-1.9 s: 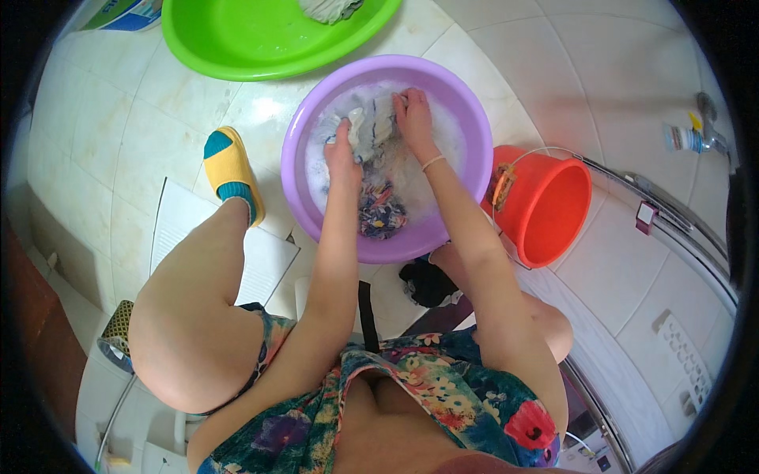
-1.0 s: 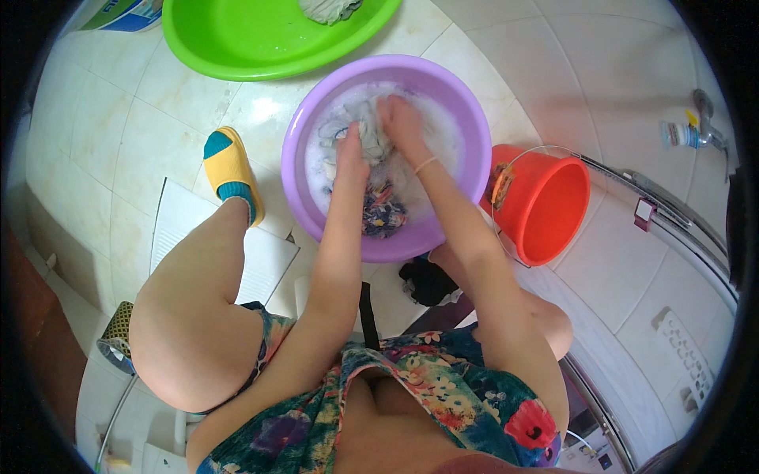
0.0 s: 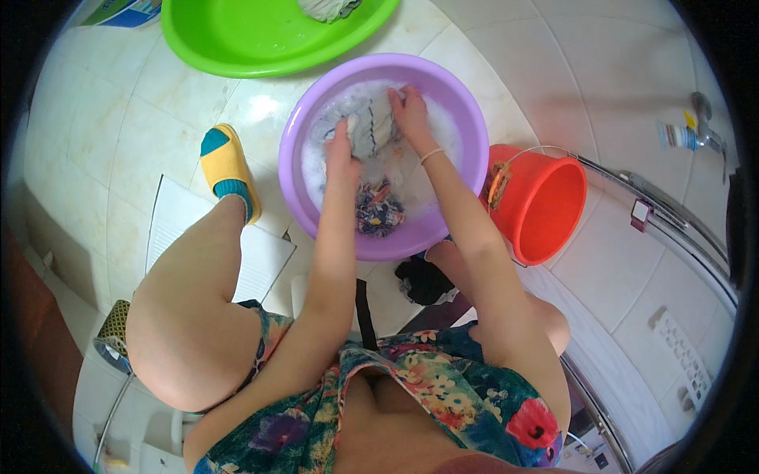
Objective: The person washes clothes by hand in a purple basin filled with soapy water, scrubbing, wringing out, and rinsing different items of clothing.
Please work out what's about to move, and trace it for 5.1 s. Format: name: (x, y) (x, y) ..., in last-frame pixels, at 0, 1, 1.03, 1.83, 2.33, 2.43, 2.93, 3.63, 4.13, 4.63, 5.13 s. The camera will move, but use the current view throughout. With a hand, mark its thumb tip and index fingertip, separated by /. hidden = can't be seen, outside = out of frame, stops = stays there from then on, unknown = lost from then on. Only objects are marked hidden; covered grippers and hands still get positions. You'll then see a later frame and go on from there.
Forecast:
pale garment with blue trim: (371, 124) (376, 130) (374, 129) (368, 150) (368, 139) (370, 142) (380, 134) (370, 144) (371, 129) (360, 135) (371, 131)
left hand: (345, 118)/(354, 115) (353, 122)/(359, 120) (350, 124)/(354, 121) (360, 125)/(373, 123) (340, 142)/(344, 137) (334, 137)/(345, 130) (362, 121)/(365, 119) (338, 127)/(345, 131) (337, 126)/(346, 128) (329, 121)/(340, 117) (347, 124)/(353, 122)
right hand: (390, 95)/(399, 89) (385, 98)/(394, 95) (381, 102)/(389, 98) (373, 143)/(379, 143) (368, 115)/(374, 112) (371, 117)/(372, 115) (396, 135)/(402, 138) (363, 118)/(366, 112) (382, 108)/(393, 99) (357, 120)/(353, 119) (380, 103)/(384, 103)

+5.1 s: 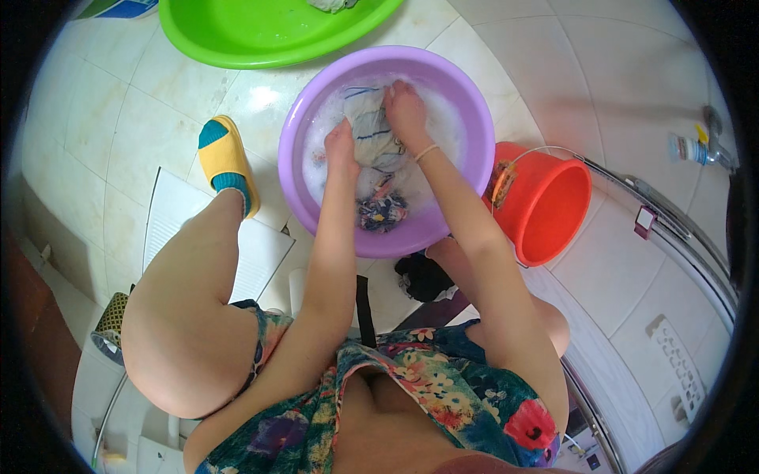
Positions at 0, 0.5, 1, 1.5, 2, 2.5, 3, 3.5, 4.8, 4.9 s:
pale garment with blue trim: (371, 126) (355, 136) (366, 132) (350, 134) (366, 135) (354, 137) (359, 142) (362, 133) (358, 136) (372, 131)
left hand: (346, 118)/(353, 116) (336, 106)/(348, 101) (329, 119)/(332, 120) (344, 110)/(360, 111) (343, 139)/(335, 128) (340, 108)/(357, 109) (346, 125)/(334, 128) (352, 111)/(367, 110) (332, 115)/(329, 120) (347, 119)/(337, 119)
right hand: (380, 97)/(385, 97) (350, 124)/(345, 129) (376, 98)/(386, 84) (345, 146)/(341, 135) (381, 105)/(384, 97) (344, 144)/(350, 134) (387, 107)/(391, 103) (352, 143)/(360, 136) (360, 108)/(371, 96) (374, 103)/(381, 94)

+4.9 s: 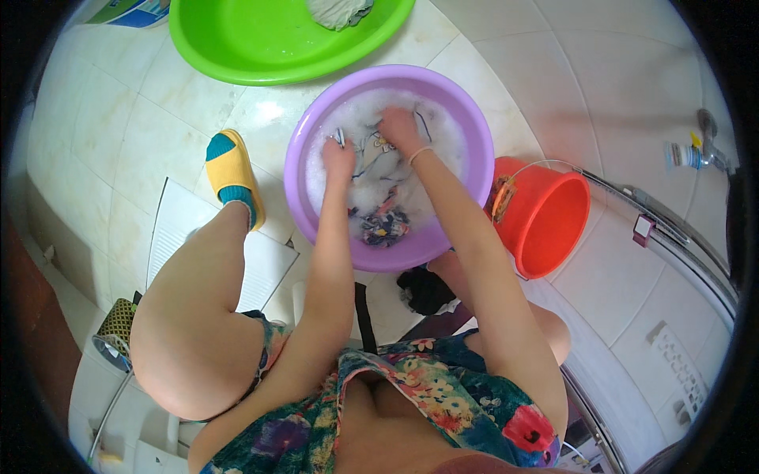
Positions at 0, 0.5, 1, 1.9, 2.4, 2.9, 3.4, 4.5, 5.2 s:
pale garment with blue trim: (372, 149) (398, 139) (500, 157) (370, 191) (413, 227) (406, 199) (403, 198) (384, 177) (396, 180)
left hand: (348, 138)/(338, 138) (354, 118)/(347, 109) (516, 91)/(503, 75) (360, 173)/(367, 184) (384, 171)/(406, 183) (410, 185)/(434, 195) (404, 196)/(440, 190) (406, 205)/(396, 179) (393, 191)/(395, 196)
right hand: (374, 122)/(380, 114) (461, 117)/(456, 109) (591, 155)/(579, 135) (395, 206)/(390, 211) (487, 253)/(473, 253) (413, 168)/(400, 166) (377, 180)/(364, 173) (392, 154)/(407, 141) (424, 155)/(405, 146)

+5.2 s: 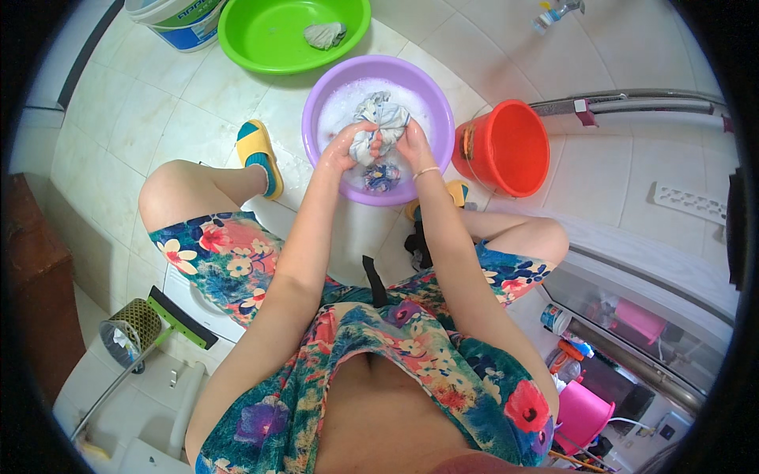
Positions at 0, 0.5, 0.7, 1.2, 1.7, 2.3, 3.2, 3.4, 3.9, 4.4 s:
pale garment with blue trim: (379, 126) (364, 118) (357, 120) (388, 132) (390, 133) (371, 127) (395, 126) (399, 130) (389, 137) (375, 133)
left hand: (375, 125)/(378, 130) (366, 115)/(379, 114) (362, 113)/(376, 112) (384, 122)/(402, 119) (402, 135)/(408, 140) (394, 142)/(372, 127) (394, 103)/(408, 99) (405, 117)/(415, 124) (417, 143)/(417, 146) (402, 147)/(397, 148)
right hand: (401, 109)/(385, 105) (379, 119)/(376, 117) (375, 122)/(375, 120) (423, 105)/(391, 89) (379, 115)/(374, 104) (364, 115)/(383, 103) (427, 99)/(415, 92) (405, 100)/(404, 94) (373, 129)/(376, 123) (369, 129)/(374, 128)

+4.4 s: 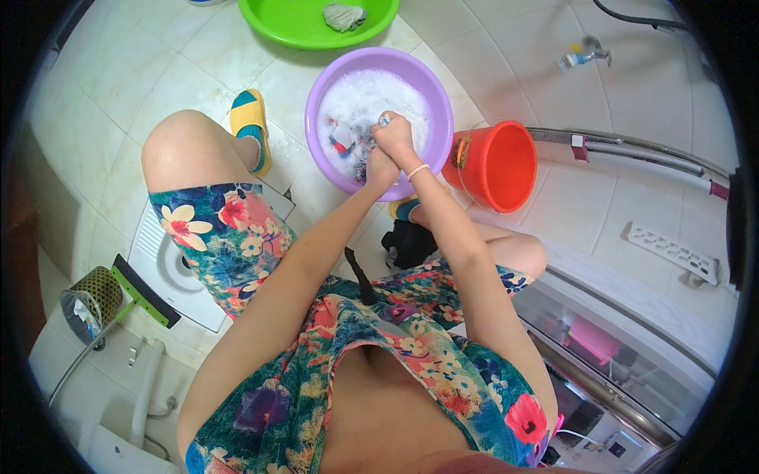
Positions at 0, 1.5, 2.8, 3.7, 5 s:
pale garment with blue trim: (382, 130) (317, 7) stops
white garment with dark lettering: hidden (390, 127) (373, 104) (348, 98) (387, 117)
left hand: (402, 150)/(396, 149) (343, 122)/(338, 129) (358, 77)/(375, 79) (328, 58)/(346, 55) (348, 93)/(369, 98)
right hand: (376, 125)/(381, 125) (390, 141)/(391, 139) (393, 109)/(386, 104) (367, 167)/(369, 168) (435, 107)/(423, 101)

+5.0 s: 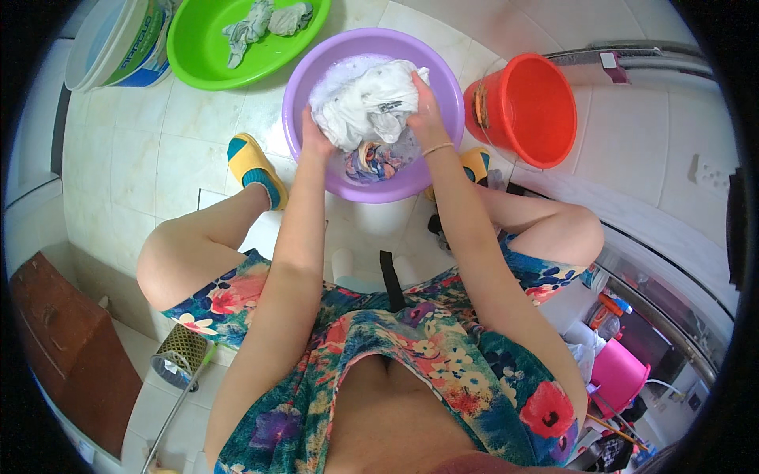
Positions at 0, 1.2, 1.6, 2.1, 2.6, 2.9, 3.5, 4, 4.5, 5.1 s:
white garment with dark lettering: (366, 104) (388, 111) (384, 113) (365, 122) (367, 124) (392, 120) (396, 135) (390, 135) (391, 123) (392, 115)
left hand: (316, 98)/(342, 91) (365, 103)/(369, 97) (393, 56)/(405, 56) (358, 66)/(369, 65) (368, 104)/(367, 83) (373, 96)/(371, 83) (365, 97)/(377, 101) (373, 92)/(382, 96) (369, 112)/(365, 102) (340, 100)/(343, 103)
right hand: (411, 73)/(397, 71) (430, 66)/(424, 68) (429, 65)/(413, 57) (395, 109)/(397, 100) (394, 93)/(403, 100) (437, 66)/(437, 79) (455, 72)/(449, 79) (442, 69)/(445, 82) (434, 66)/(437, 82) (439, 71)/(432, 73)

